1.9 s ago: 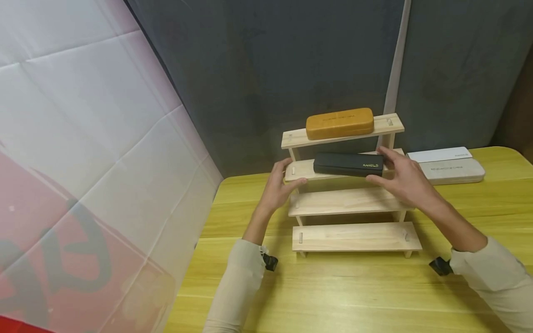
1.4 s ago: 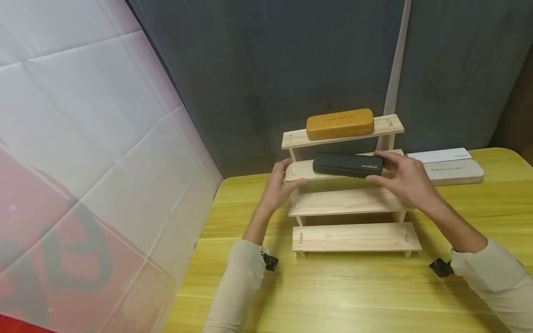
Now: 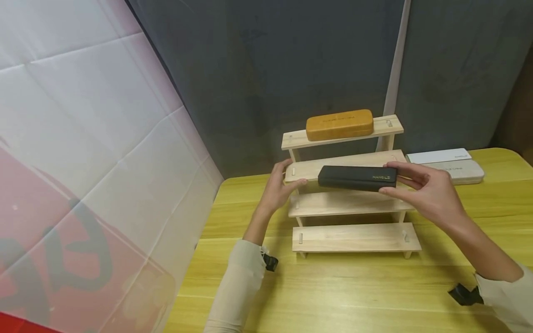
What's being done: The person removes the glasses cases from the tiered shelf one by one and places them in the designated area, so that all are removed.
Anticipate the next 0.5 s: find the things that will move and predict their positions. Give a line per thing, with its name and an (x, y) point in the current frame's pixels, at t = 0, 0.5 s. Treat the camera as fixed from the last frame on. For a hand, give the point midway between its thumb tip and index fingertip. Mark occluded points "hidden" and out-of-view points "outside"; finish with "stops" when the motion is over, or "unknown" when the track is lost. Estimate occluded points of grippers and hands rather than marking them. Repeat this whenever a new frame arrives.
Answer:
black glasses case: (357, 178) (373, 186)
right hand: (372, 177) (389, 184)

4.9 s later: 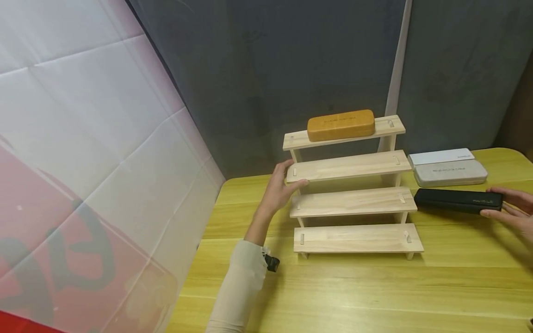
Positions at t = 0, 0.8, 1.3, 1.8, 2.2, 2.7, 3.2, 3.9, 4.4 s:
right hand: (472, 195) (476, 193) (474, 188) (478, 184) (478, 191) (475, 193) (476, 192) (474, 190) (464, 190)

